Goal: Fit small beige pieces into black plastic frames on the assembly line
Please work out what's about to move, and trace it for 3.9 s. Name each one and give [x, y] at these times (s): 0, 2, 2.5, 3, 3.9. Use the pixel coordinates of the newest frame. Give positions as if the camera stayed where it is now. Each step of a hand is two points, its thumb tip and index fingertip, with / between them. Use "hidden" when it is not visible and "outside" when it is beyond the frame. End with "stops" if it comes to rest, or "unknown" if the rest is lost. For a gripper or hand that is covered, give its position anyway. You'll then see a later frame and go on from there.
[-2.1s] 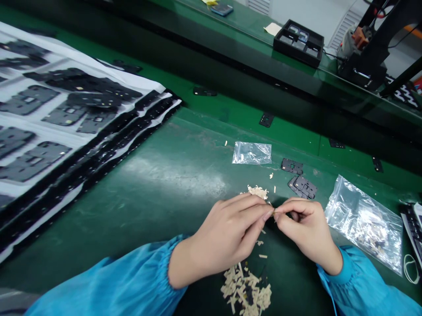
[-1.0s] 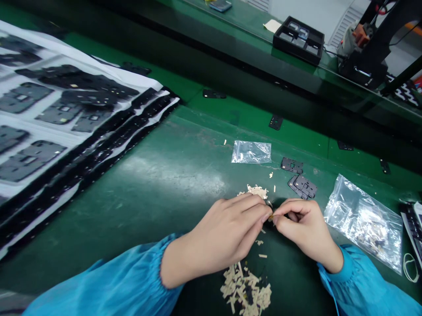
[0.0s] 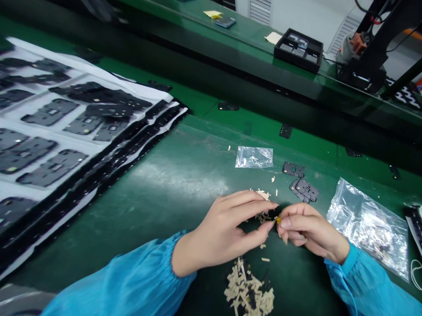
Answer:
black plastic frame: [394, 172] [394, 172] outside outside [275, 195]
small beige-backed piece: [278, 219] [289, 206] hidden hidden hidden
left hand: [269, 218]/[281, 210] [248, 118]/[244, 118] unknown
right hand: [278, 227]/[278, 234] [295, 212]/[295, 207] [401, 163]/[411, 161] [406, 166]/[417, 162] [296, 206]/[308, 173]

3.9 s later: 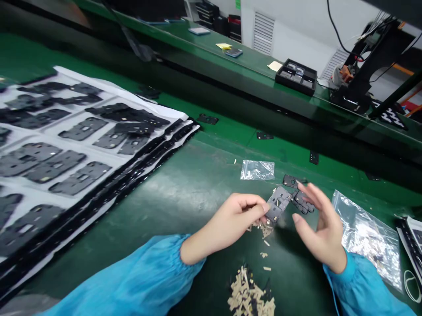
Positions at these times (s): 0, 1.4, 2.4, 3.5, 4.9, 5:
black plastic frame: [264, 135] [264, 135] [287, 138] [284, 209] [270, 215] [270, 215]
black plastic frame: [278, 204] [331, 166] [366, 177] stops
small beige-backed piece: hidden hidden [324, 179] hidden [285, 225] [285, 224]
left hand: [271, 208]/[269, 222] [272, 203]/[276, 198] [288, 143]/[284, 142] [280, 214]/[276, 225] [281, 217]/[282, 204] [281, 217]/[281, 205]
right hand: [295, 215]/[306, 185] [339, 174]/[350, 165] [322, 196]/[325, 181] [291, 212]/[292, 193] [291, 225]/[292, 235] [291, 225]/[292, 236]

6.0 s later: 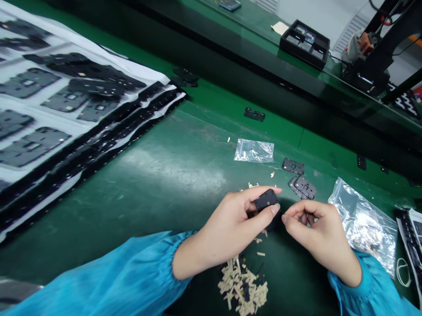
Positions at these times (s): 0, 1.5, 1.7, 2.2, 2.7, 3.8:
small beige-backed piece: [282, 216] [289, 206] [285, 208] [284, 214] [285, 213] [281, 217]
right hand: [287, 219]/[284, 225] [290, 207]/[291, 208] [286, 211]/[284, 213] [283, 223]/[281, 218] [286, 221]/[285, 215] [284, 219]/[286, 222]

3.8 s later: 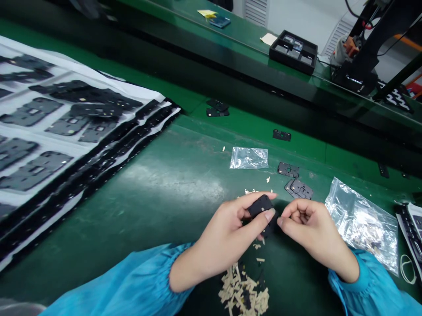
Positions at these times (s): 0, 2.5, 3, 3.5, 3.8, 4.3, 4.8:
black plastic frame: [264, 214] hidden hidden [262, 207] [263, 201] [263, 205] [266, 205]

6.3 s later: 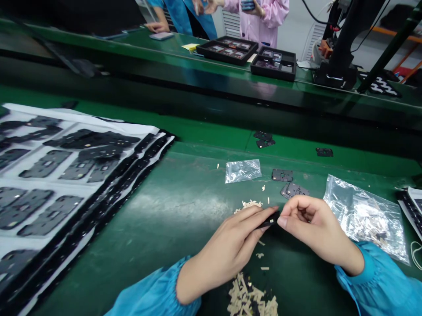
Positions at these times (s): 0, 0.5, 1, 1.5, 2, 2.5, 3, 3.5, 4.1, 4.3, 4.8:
black plastic frame: [270, 218] [276, 228] [304, 150] [320, 157] stops
bunch of black plastic frames: [264, 138] [264, 138] [264, 138] [277, 138] [298, 170] [289, 191] stops
left hand: [263, 225]/[281, 209] [268, 233]/[283, 229] [250, 203]/[250, 183] [237, 197]/[241, 190] [241, 201]/[247, 195] [242, 202]/[247, 198] [249, 257]/[250, 257] [212, 231]/[216, 225] [230, 202]/[234, 200] [231, 201]/[235, 199] [234, 207]/[238, 205]
right hand: [275, 217]/[282, 223] [277, 226]/[285, 215] [307, 157]/[315, 170] [282, 139]/[286, 142] [301, 163]/[314, 169] [293, 232]/[297, 231] [271, 262]/[277, 258] [289, 248]/[297, 240] [277, 234]/[284, 239] [279, 264]/[274, 262] [284, 282]/[289, 285]

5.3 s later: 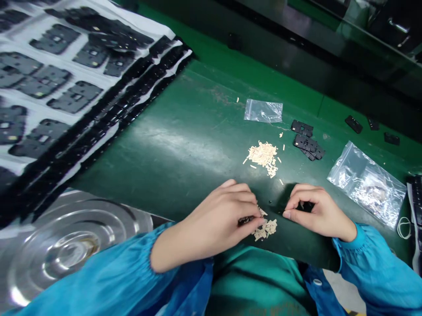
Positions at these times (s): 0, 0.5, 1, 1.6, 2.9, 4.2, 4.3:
small beige-backed piece: [280, 212] [275, 204] [275, 170] stops
left hand: [267, 220]/[259, 226] [261, 202]/[273, 200] [273, 169]/[276, 176] [271, 166]/[274, 172] [274, 161]/[275, 169] [266, 169]/[274, 172] [266, 169]/[273, 173]
right hand: [282, 212]/[287, 218] [274, 210]/[279, 207] [278, 173]/[276, 178] [278, 172]/[276, 175] [277, 171]/[275, 174] [280, 175]/[274, 177] [280, 175]/[274, 177]

